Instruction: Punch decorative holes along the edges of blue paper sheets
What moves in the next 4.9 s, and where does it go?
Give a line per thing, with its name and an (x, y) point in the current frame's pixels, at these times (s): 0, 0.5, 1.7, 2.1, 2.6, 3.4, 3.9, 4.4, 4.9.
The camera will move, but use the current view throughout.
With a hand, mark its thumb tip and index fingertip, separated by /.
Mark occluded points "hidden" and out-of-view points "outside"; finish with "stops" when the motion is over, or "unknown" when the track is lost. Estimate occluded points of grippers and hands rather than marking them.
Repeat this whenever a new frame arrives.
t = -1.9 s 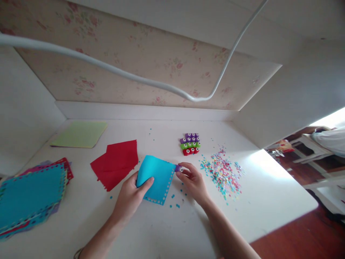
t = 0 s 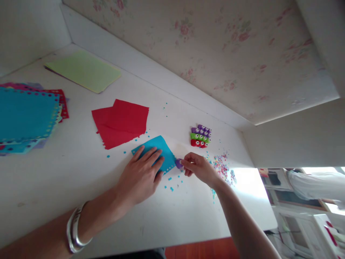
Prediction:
small purple craft punch: (179, 163) (177, 165) (176, 166) (175, 166) (174, 166) (174, 167) (177, 167) (182, 174) (204, 152)
left hand: (163, 171)/(166, 160) (162, 170)/(167, 160) (165, 175)/(170, 166) (165, 175)/(170, 167) (165, 174)/(170, 166) (165, 175)/(171, 167) (166, 173)/(171, 163) (166, 172)/(168, 162) (162, 166)/(165, 156)
right hand: (181, 161)/(183, 166) (179, 164)/(182, 171) (177, 165)/(181, 171) (176, 165)/(180, 171) (176, 165)/(180, 172) (172, 165)/(185, 175) (174, 167)/(184, 176) (183, 171)/(184, 170) (204, 158)/(200, 148)

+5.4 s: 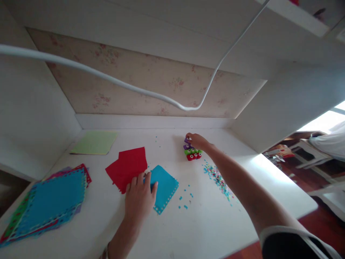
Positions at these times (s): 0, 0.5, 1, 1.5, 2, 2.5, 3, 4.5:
left hand: (154, 181)/(149, 173) (154, 181)/(151, 173) (156, 181)/(157, 177) (142, 192)/(136, 206) (134, 187)/(133, 199) (130, 190)/(133, 187) (135, 192)/(139, 190) (194, 155)/(183, 143)
right hand: (189, 141)/(186, 138) (191, 140)/(184, 135) (203, 186)/(205, 199) (204, 192)/(215, 205) (206, 191)/(212, 204) (206, 198)/(216, 207) (206, 195)/(215, 206) (198, 136)/(195, 136)

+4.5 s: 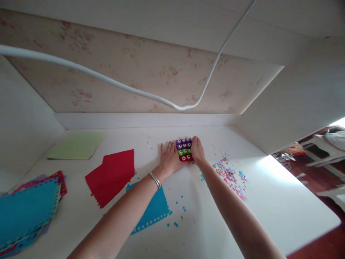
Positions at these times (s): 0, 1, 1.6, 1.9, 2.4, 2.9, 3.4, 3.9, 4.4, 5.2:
blue paper sheet with punched edges: (150, 207) (150, 207) (150, 207) (158, 198) (163, 194) (167, 179) (164, 178) (165, 178) (164, 186) (161, 191)
cluster of purple, green and red craft punches: (185, 150) (156, 137) stops
left hand: (190, 159)/(177, 144) (147, 147)/(140, 136) (134, 197)/(136, 196) (149, 210)/(148, 200) (141, 198)/(145, 193) (142, 199)/(145, 199) (142, 199)/(145, 200) (138, 195)/(141, 196) (139, 197)/(140, 198) (144, 202)/(146, 194)
right hand: (195, 137)/(192, 136) (170, 135)/(169, 130) (187, 178)/(181, 176) (180, 180)/(174, 175) (170, 187)/(169, 173) (174, 177)/(174, 175) (173, 178)/(173, 174) (173, 180)/(172, 172) (174, 187)/(173, 184) (177, 178)/(175, 175)

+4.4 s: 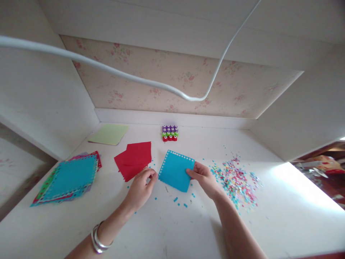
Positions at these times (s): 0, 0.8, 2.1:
blue paper sheet with punched edges: (177, 170) (173, 177) (182, 182)
left hand: (157, 174)/(157, 177) (159, 181)/(161, 175) (161, 146)/(166, 142)
right hand: (186, 169)/(185, 169) (189, 167)/(186, 165) (187, 175)/(186, 161)

